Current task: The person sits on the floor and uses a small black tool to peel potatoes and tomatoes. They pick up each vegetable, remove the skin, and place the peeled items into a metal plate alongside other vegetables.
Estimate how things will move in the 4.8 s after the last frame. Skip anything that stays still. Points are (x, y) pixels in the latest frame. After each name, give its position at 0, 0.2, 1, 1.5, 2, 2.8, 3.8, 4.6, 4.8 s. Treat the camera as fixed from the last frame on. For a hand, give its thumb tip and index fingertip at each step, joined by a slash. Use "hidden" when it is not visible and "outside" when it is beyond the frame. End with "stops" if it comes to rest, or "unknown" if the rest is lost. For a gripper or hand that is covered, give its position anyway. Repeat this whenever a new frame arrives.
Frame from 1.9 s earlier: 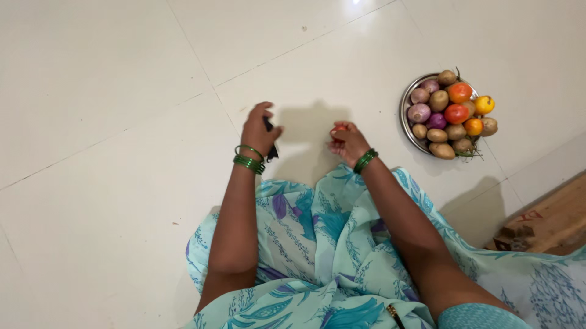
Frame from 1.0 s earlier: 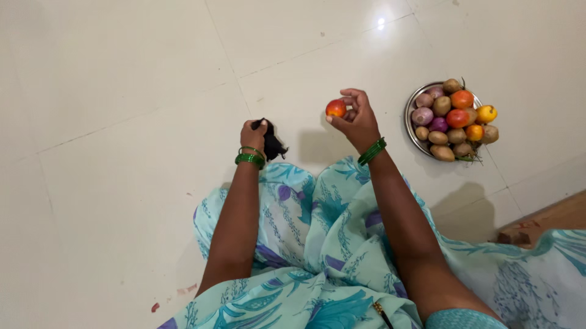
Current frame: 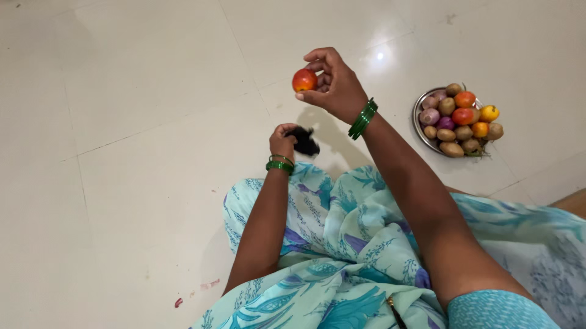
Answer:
small black cloth: (304, 141) (323, 153) (295, 180) hidden hidden hidden (310, 122) (304, 129) (302, 128)
small red tomato: (305, 81) (291, 72) (294, 102) (403, 72) (432, 60) (341, 127) (325, 120) (315, 126) (315, 127)
left hand: (296, 138)/(296, 125) (323, 148)/(323, 137) (336, 175)/(335, 171) (309, 157)/(309, 160) (330, 97)/(315, 93) (312, 163)/(311, 161) (302, 121)/(297, 115) (300, 127)/(313, 126) (300, 126)/(311, 126)
right hand: (298, 96)/(308, 58) (285, 92)/(292, 49) (293, 118)/(293, 78) (397, 77)/(411, 57) (426, 67)/(445, 47) (338, 129)/(343, 123) (323, 129)/(329, 111) (314, 135)/(317, 118) (314, 136)/(318, 118)

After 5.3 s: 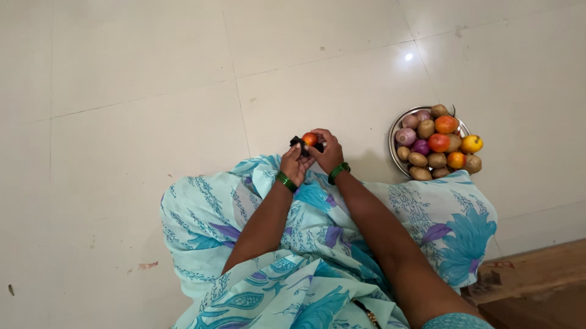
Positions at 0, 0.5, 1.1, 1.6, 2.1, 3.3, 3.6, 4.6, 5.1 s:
small black cloth: (301, 146) (306, 144) (302, 146) (309, 148) (308, 149) (328, 170) (319, 166) (310, 166) (305, 166)
small red tomato: (309, 139) (316, 134) (311, 140) (319, 134) (314, 138) (324, 127) (322, 126) (346, 131) (345, 121)
left hand: (298, 144)/(307, 143) (303, 144)/(309, 140) (301, 146)/(307, 140) (306, 146)/(311, 142) (305, 146)/(309, 143) (324, 177)/(323, 169) (319, 171)/(314, 168) (302, 170)/(294, 163) (305, 175)/(298, 166)
right hand: (308, 148)/(313, 132) (312, 142)/(320, 128) (307, 149)/(313, 133) (314, 141)/(323, 127) (311, 145)/(318, 130) (319, 133)/(330, 120) (316, 131)/(328, 118) (341, 142)/(348, 120) (341, 128)/(349, 110)

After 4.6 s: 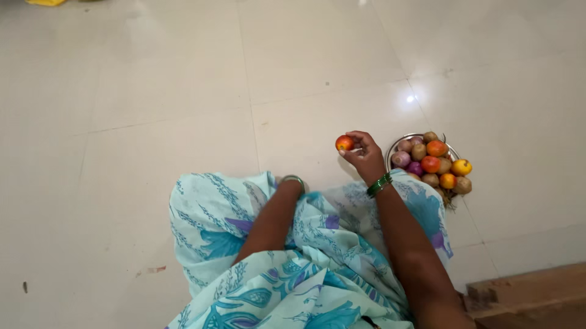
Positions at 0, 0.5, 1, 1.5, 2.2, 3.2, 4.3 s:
small black cloth: (313, 183) (308, 183) (305, 189) (305, 173) (304, 145) stops
small red tomato: (344, 143) (344, 136) (346, 129) (327, 130) (326, 136) (313, 140) (316, 138)
left hand: (306, 186)/(298, 180) (308, 191)/(302, 183) (309, 194)/(305, 198) (307, 196)/(304, 191) (302, 146)/(297, 150) (303, 145)/(305, 148) (304, 146)/(305, 145)
right hand: (340, 152)/(346, 134) (340, 142)/(348, 127) (341, 135)/(350, 121) (324, 136)/(331, 121) (325, 136)/(331, 129) (311, 144)/(317, 132) (313, 144)/(321, 132)

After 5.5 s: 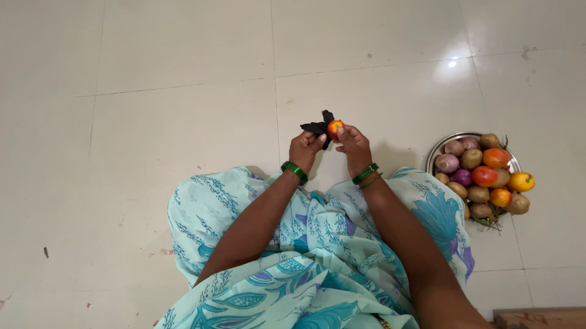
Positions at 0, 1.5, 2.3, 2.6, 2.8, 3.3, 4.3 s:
small black cloth: (320, 128) (322, 126) (321, 133) (323, 137) (320, 138) (327, 139) (324, 130)
small red tomato: (335, 130) (334, 133) (342, 132) (339, 135) (334, 139) (340, 132) (333, 143)
left hand: (324, 136)/(325, 132) (326, 137)/(328, 134) (319, 131)/(318, 134) (318, 134)/(313, 129) (316, 135)/(311, 126) (332, 146)/(328, 132) (323, 138)/(325, 128)

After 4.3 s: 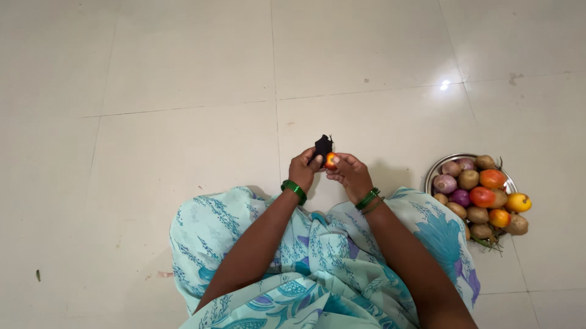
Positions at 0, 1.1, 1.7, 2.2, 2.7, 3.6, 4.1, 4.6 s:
small black cloth: (322, 149) (323, 149) (324, 154) (324, 151) (326, 156) (323, 160) (335, 180) (337, 203)
small red tomato: (331, 161) (327, 165) (336, 157) (333, 164) (333, 167) (337, 159) (345, 155) (353, 149)
left hand: (322, 157)/(323, 147) (319, 158)/(321, 148) (323, 164)/(327, 158) (321, 160)/(325, 153) (324, 164)/(326, 157) (323, 168)/(325, 163) (331, 188)/(332, 182) (323, 208)/(327, 204)
right hand: (338, 158)/(333, 156) (336, 162)/(328, 162) (346, 155)/(340, 154) (336, 164)/(333, 159) (340, 162)/(339, 161) (340, 165)/(339, 158) (351, 156)/(352, 151) (350, 157)/(356, 141)

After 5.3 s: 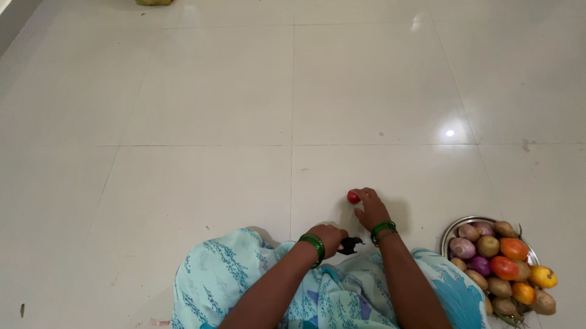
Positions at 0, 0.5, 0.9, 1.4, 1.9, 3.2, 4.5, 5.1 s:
small black cloth: (349, 245) (346, 247) (349, 239) (347, 238) (347, 242) (352, 227) (351, 210) (351, 205)
large orange tomato: (514, 249) (514, 249) (514, 249) (514, 249) (514, 249) (477, 204) (407, 209) (380, 199)
left hand: (338, 247)/(342, 242) (337, 249)/(341, 243) (337, 239)/(345, 238) (338, 239)/(340, 235) (338, 243)/(341, 239) (342, 231)/(345, 224) (346, 217)/(345, 204) (350, 213)/(346, 200)
right hand: (357, 211)/(354, 192) (361, 220)/(358, 200) (447, 224)/(450, 208) (538, 245)/(558, 240) (472, 223)/(482, 212) (491, 200)/(494, 197) (418, 212)/(396, 191) (381, 200)/(381, 192)

